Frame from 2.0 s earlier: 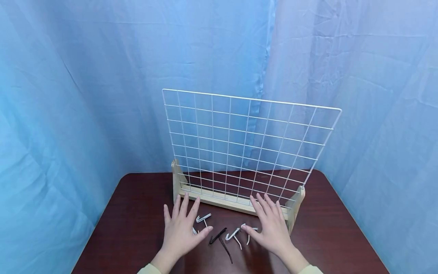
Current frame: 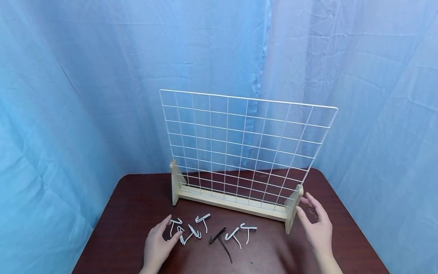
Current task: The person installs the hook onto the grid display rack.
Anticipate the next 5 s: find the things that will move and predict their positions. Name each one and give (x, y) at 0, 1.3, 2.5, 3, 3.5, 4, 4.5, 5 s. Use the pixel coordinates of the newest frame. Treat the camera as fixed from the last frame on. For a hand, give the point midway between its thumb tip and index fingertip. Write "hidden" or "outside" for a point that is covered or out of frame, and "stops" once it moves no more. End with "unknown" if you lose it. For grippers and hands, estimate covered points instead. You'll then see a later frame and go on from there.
right hand: (304, 199) (307, 182) stops

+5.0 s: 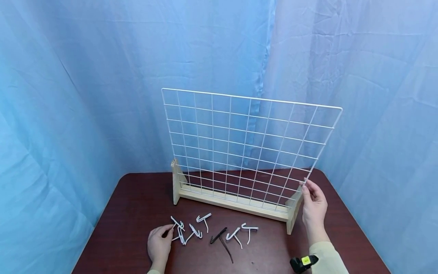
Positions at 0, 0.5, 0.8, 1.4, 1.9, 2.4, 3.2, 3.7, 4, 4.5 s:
white metal display hook: (176, 223) (174, 223) (173, 222) (173, 223) (175, 220) (176, 216) (183, 197) (185, 181) (185, 170) (188, 153)
left hand: (176, 225) (174, 225) (173, 224) (174, 220) (174, 218) (175, 213) (182, 196) (184, 180) (184, 170) (187, 154)

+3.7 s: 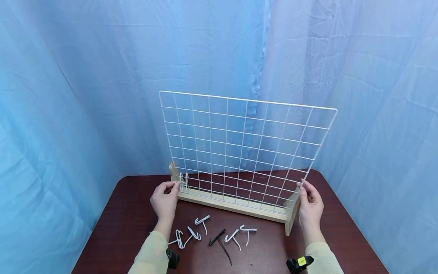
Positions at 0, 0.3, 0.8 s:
white metal display hook: (183, 183) (183, 172) (186, 155)
left hand: (182, 182) (182, 172) (185, 156)

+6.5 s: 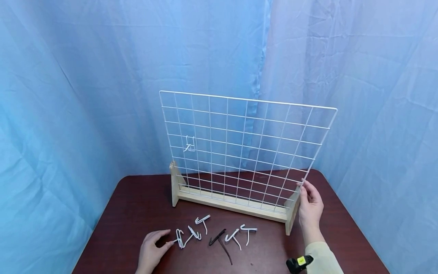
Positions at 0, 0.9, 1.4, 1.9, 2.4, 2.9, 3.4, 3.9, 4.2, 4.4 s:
white metal display hook: (179, 239) (179, 239) (179, 239) (176, 236) (175, 236) (176, 235) (174, 233) (176, 226) (179, 222) (180, 219)
left hand: (176, 234) (179, 238) (178, 239) (174, 237) (174, 236) (175, 234) (174, 230) (176, 223) (178, 219) (179, 216)

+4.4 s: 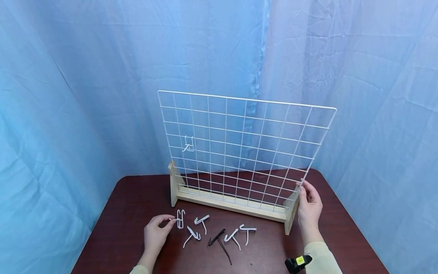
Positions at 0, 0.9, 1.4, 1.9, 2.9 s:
white metal display hook: (179, 219) (189, 202) (194, 190) (200, 179) (202, 155)
left hand: (178, 216) (188, 200) (192, 189) (198, 177) (200, 155)

